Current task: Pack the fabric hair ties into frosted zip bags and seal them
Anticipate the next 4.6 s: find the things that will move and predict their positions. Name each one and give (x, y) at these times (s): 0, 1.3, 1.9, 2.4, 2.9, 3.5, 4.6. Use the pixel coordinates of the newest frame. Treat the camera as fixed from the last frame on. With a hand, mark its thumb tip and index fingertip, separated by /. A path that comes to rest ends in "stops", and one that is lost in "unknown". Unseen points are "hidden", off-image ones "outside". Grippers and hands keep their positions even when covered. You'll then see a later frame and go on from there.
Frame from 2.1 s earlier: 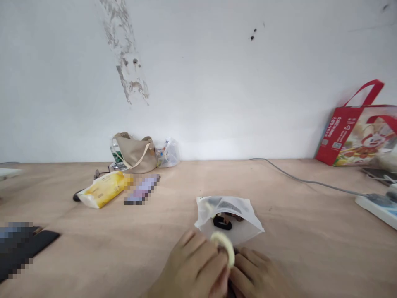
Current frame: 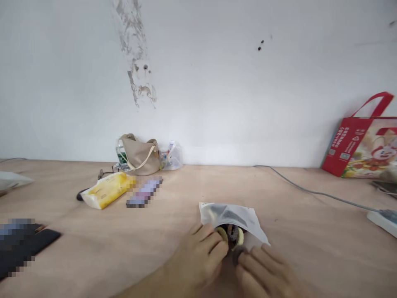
frosted zip bag: (232, 225) (229, 222) (227, 259) (223, 257) (222, 253) (214, 254) (213, 228)
left hand: (218, 249)/(223, 257) (199, 209)/(193, 206) (214, 242)/(216, 215) (229, 268)/(227, 229) (232, 269)/(224, 225) (211, 225)/(215, 221) (201, 212)/(203, 219)

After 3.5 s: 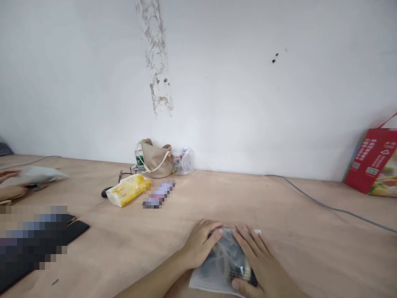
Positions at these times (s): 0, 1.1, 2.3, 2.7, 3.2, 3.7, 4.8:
frosted zip bag: (226, 261) (225, 236) (214, 247) (237, 239) (238, 247) (237, 247) (235, 242)
left hand: (223, 231)/(226, 228) (213, 217)/(215, 224) (259, 271)/(252, 279) (225, 259)/(223, 266) (219, 273)/(213, 275) (210, 256)/(212, 268) (212, 229)/(208, 243)
right hand: (232, 283)/(229, 236) (233, 260)/(228, 228) (253, 251)/(247, 246) (272, 245)/(276, 245) (270, 258)/(268, 264) (266, 264)/(264, 269) (259, 243)/(259, 242)

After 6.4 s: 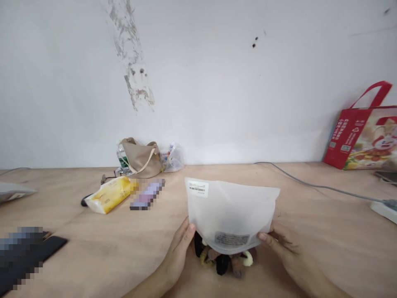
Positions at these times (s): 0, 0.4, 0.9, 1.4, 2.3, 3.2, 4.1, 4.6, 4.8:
frosted zip bag: (231, 215) (235, 198) (237, 193) (229, 195) (224, 204) (223, 226) (227, 230) (231, 226) (230, 227)
left hand: (196, 221)/(207, 215) (208, 211)/(217, 216) (215, 211)/(211, 203) (206, 198)/(207, 197) unknown
right hand: (259, 233)/(254, 239) (260, 219)/(259, 226) (266, 208)/(264, 213) (249, 196)/(249, 192) (234, 194)/(231, 197) (237, 218)/(233, 218) (243, 224)/(250, 225) (251, 225)/(248, 214) (246, 220)/(245, 216)

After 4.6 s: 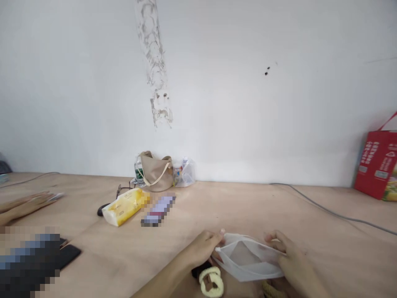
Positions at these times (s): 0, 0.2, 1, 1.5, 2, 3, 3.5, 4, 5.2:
frosted zip bag: (249, 257) (248, 258) (246, 254) (245, 255) (246, 246) stops
tan hair tie: hidden hidden (274, 291) (274, 291) (274, 291) (274, 291) (274, 283) (242, 238) (242, 238)
black hair tie: (200, 270) (200, 270) (200, 270) (200, 270) (200, 270) (200, 270) (202, 265) (203, 260) (235, 248)
left hand: (228, 227)/(230, 251) (230, 228)/(230, 251) (227, 227)/(228, 238) (228, 231)/(225, 230) (206, 242)/(204, 244) (198, 289)/(215, 292) (209, 277)/(221, 283) (207, 272)/(223, 267) (213, 282)/(225, 293)
right hand: (273, 259)/(268, 245) (267, 252)/(265, 246) (262, 245)/(261, 244) (263, 243)/(260, 242) (316, 294)/(308, 282) (276, 271)/(261, 266) outside (285, 296)/(264, 293) outside

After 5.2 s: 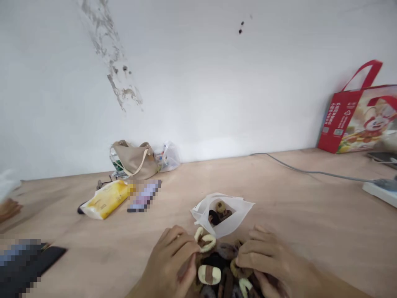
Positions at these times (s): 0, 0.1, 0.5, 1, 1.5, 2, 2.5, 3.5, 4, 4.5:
olive hair tie: (239, 267) (238, 268) (228, 219) (221, 209) (221, 209) (221, 209) (221, 209) (221, 209) hidden hidden
cream hair tie with brown tab: (207, 243) (207, 243) (207, 243) (212, 236) (219, 226) stops
cream hair tie with brown tab: (200, 235) (200, 235) (200, 235) (200, 235) (207, 244) (214, 248) (219, 252) (212, 251) (218, 215) (216, 213)
tan hair tie: hidden hidden hidden hidden hidden (260, 245) (231, 214) stops
dark brown hair tie: hidden hidden (249, 263) (249, 263) (249, 263) (249, 263) (249, 263) (239, 243) hidden hidden
grey hair tie: (227, 250) (227, 250) (227, 250) (227, 250) (227, 250) (227, 250) (227, 250) (227, 250) (227, 250) (235, 244)
cream hair tie with brown tab: (209, 274) (209, 274) (209, 274) (209, 274) (209, 274) (209, 274) (209, 274) (209, 274) (209, 274) (222, 287)
left hand: (192, 249)/(203, 254) (185, 257)/(199, 262) (190, 246)/(206, 245) unknown
right hand: (258, 267)/(238, 272) (255, 270)/(235, 278) (244, 225)/(234, 228) (252, 248)/(238, 255) (265, 265)/(245, 266) (276, 256)/(258, 257) (250, 223)/(239, 229) (257, 243)/(249, 249) (258, 232)/(251, 242) (245, 257)/(242, 260)

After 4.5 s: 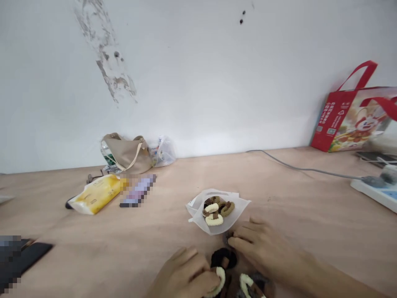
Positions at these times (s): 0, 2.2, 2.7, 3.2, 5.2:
cream hair tie with brown tab: (216, 281) hidden hidden (211, 205) (211, 205)
cream hair tie with brown tab: (250, 286) hidden (226, 199) (227, 201) (228, 202)
black hair tie: hidden (215, 214) (217, 204) (219, 209) hidden
olive hair tie: hidden (202, 284) (202, 284) (202, 284) (209, 259)
left hand: (219, 292)/(216, 291) (208, 217)/(215, 219) (211, 206)/(212, 213) (207, 216)/(211, 213) (196, 257)/(203, 263)

